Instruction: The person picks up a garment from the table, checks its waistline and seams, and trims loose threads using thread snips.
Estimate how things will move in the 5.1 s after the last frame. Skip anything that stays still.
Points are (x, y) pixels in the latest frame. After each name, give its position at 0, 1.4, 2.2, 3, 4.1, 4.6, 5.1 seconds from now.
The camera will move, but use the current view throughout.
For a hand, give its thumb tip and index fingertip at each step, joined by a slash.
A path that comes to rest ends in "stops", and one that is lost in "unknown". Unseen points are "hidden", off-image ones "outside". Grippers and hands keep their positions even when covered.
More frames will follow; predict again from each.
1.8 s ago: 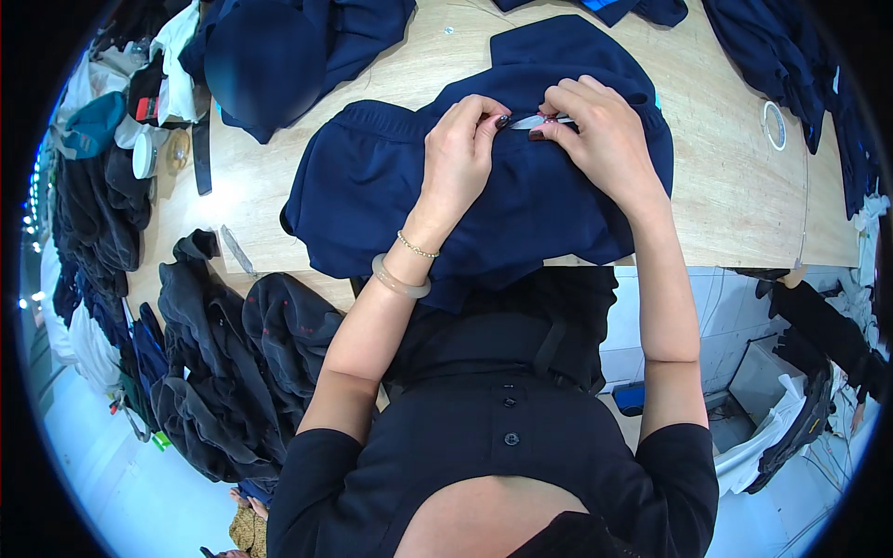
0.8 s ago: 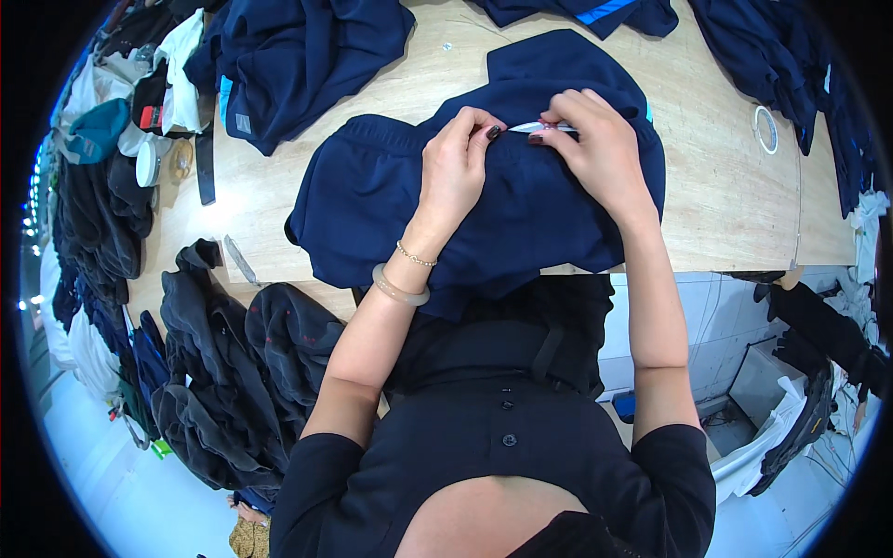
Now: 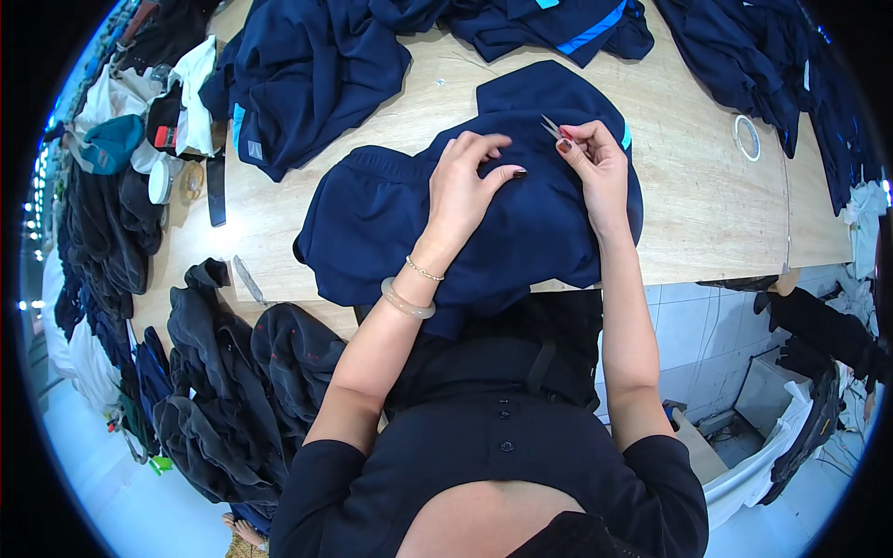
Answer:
navy shorts with light blue stripe: (505, 219) (484, 210) (475, 216) (486, 214) (488, 226) stops
red-handled thread snips: (561, 134) (617, 211) hidden (583, 149) (576, 158) (567, 151) (556, 143)
left hand: (503, 159)/(501, 143) (379, 237)/(367, 220) (269, 214)/(280, 204) (441, 147)/(452, 136) (485, 198)/(473, 181) (472, 187)/(463, 176) (470, 185)/(469, 176)
right hand: (556, 140)/(562, 134) (610, 213)/(614, 197) (678, 179)/(671, 161) (559, 148)/(554, 137) (552, 161)/(547, 150) unknown

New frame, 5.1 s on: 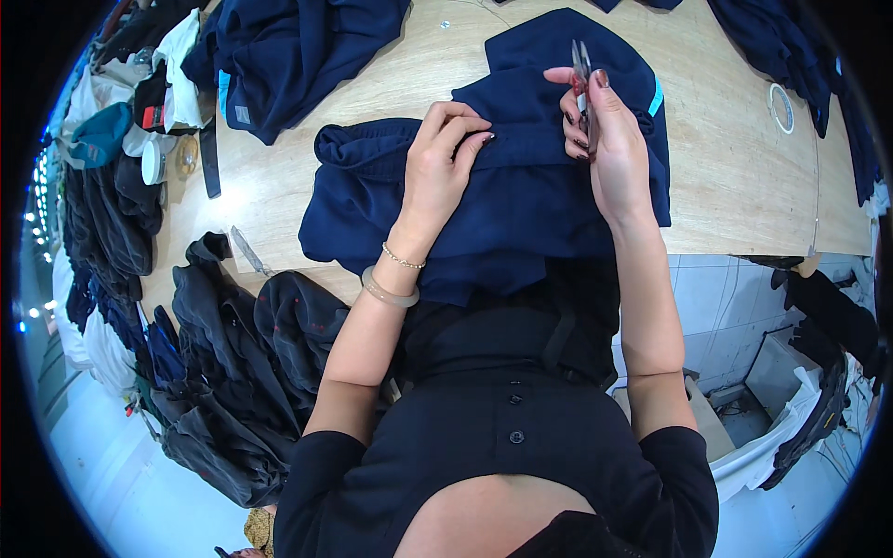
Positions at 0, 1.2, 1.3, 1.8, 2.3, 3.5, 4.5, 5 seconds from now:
red-handled thread snips: (583, 91) (537, 125) (537, 125) (557, 117) (557, 120) (561, 120) (542, 126) (542, 125)
left hand: (484, 135)/(483, 126) (485, 125)/(484, 122) (485, 125)/(484, 122) (498, 138)/(492, 134) (500, 135)/(492, 132) (514, 151)/(502, 140) (503, 169)/(482, 157) (506, 170)/(482, 159)
right hand: (591, 76)/(550, 80) (539, 127)/(539, 114) (538, 128)/(538, 115) (560, 125)/(563, 109) (561, 129)/(563, 110) (561, 128)/(568, 111) (546, 136)/(546, 114) (547, 134)/(546, 111)

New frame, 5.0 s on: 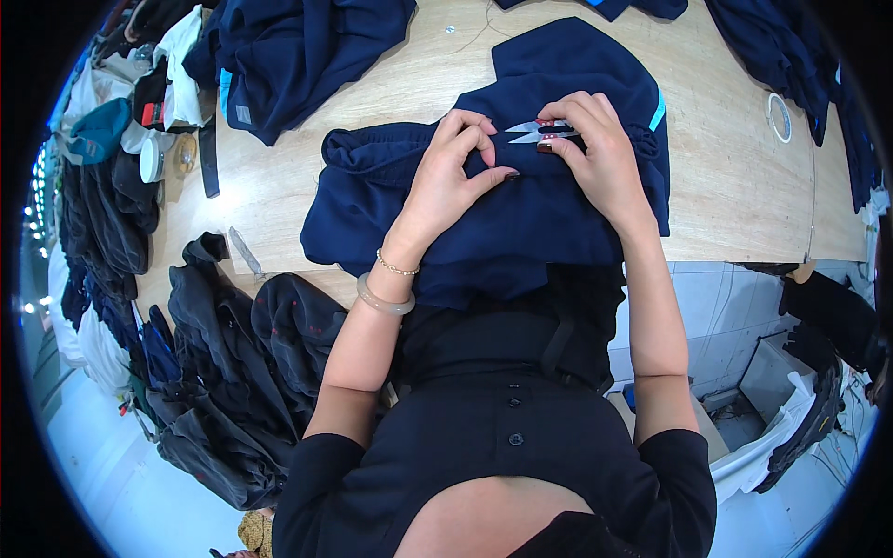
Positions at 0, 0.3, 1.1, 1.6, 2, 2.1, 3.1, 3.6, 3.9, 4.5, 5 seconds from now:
red-handled thread snips: (544, 133) (543, 132) (534, 132) (564, 115) (545, 129) (543, 131) (589, 99) (582, 106) (583, 106) (552, 134) (552, 136)
right hand: (548, 141)/(549, 119) (548, 142)/(547, 120) (539, 145)/(537, 120) (554, 132)/(552, 109) (549, 134)/(552, 120) (547, 138)/(550, 122) (578, 107)/(581, 88) (576, 116)/(577, 92) (576, 116)/(576, 92) (557, 142)/(561, 126) (554, 140)/(557, 126)

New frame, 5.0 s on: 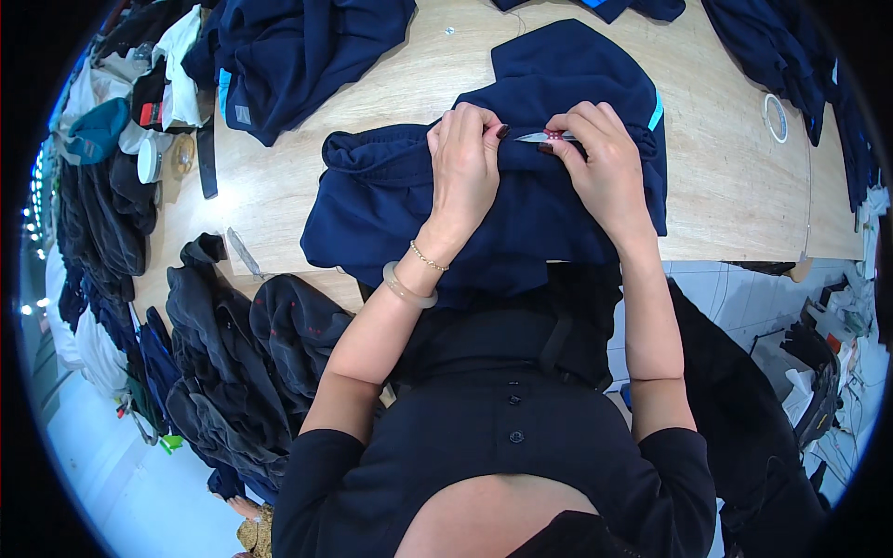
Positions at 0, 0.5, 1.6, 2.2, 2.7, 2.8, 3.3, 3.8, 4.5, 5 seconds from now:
red-handled thread snips: (551, 137) (547, 135) (586, 104) (584, 103) (583, 104) (578, 104) (556, 158) (543, 159) (717, 145) (646, 217)
left hand: (498, 128)/(492, 128) (496, 128)/(492, 127) (431, 109)/(412, 79) (481, 153)/(486, 144) (497, 168)/(500, 156) (496, 165)/(498, 159) (488, 160)/(495, 147) (490, 160)/(494, 155) (350, 115)/(361, 100) (375, 219)/(401, 189)
right hand: (553, 141)/(557, 128) (550, 142)/(553, 128) (581, 113)/(581, 96) (581, 112)/(581, 94) (580, 110)/(580, 93) (577, 113)/(577, 96) (559, 166)/(566, 152) (546, 168)/(553, 152) (665, 122)/(667, 124) (625, 197)/(629, 192)

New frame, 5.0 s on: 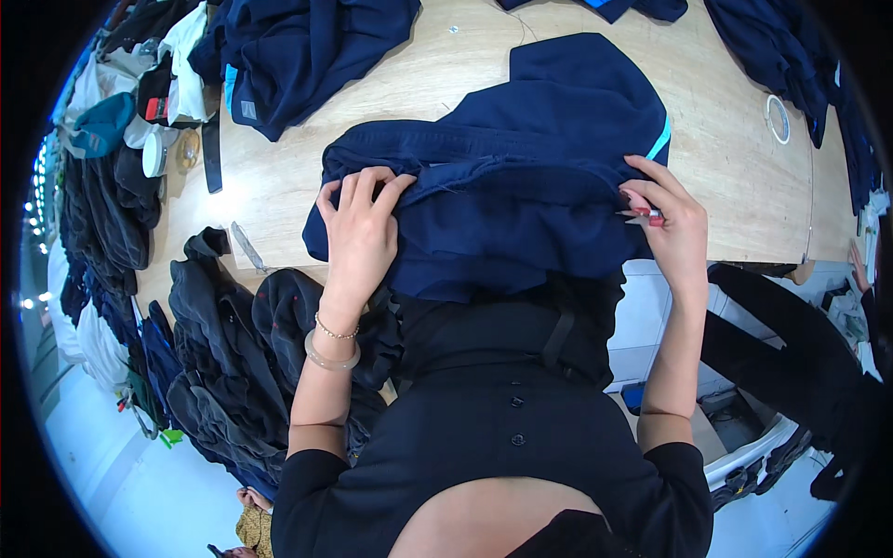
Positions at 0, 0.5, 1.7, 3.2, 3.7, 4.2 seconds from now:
navy shorts with light blue stripe: (502, 188) (515, 195) (508, 202) (502, 175) (503, 170) (549, 176)
red-handled thread snips: (646, 216) (623, 234) (556, 183) (680, 138) (672, 145) (623, 109)
left hand: (379, 215)/(406, 186) (513, 156)/(506, 133) (489, 166)/(484, 131) (349, 132)/(350, 124) (332, 131)/(336, 126) (566, 104)/(547, 101)
right hand: (625, 197)/(630, 192) (607, 213)/(621, 214) (547, 191)/(560, 181) (660, 140)/(664, 129) (652, 139)/(648, 138) (606, 109)/(607, 88)

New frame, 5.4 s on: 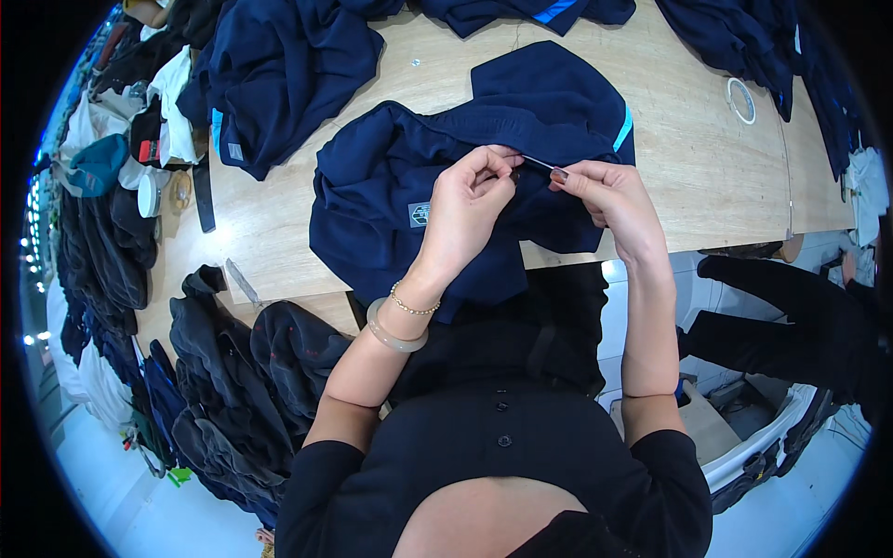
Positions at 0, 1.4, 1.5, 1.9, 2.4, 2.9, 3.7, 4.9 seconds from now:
navy shorts with light blue stripe: (509, 202) (518, 194) (514, 195) (519, 192) (471, 184) (476, 181) (442, 182) (426, 192)
red-handled thread snips: (550, 167) (561, 162) (565, 166) (565, 160) (591, 115) (576, 121) (457, 94) (365, 112)
left hand: (512, 179)/(513, 179) (505, 178)/(507, 181) (505, 173)/(510, 173) (514, 147)/(506, 149) (390, 121)/(392, 103) (360, 135)/(362, 131) (323, 117)/(328, 121) unknown
right hand: (559, 172)/(552, 180) (566, 165)/(560, 182) (572, 169)/(565, 185) (577, 163)/(566, 183) (570, 122)/(558, 114) (547, 131)/(548, 124) (454, 102)/(458, 98) (368, 117)/(379, 106)

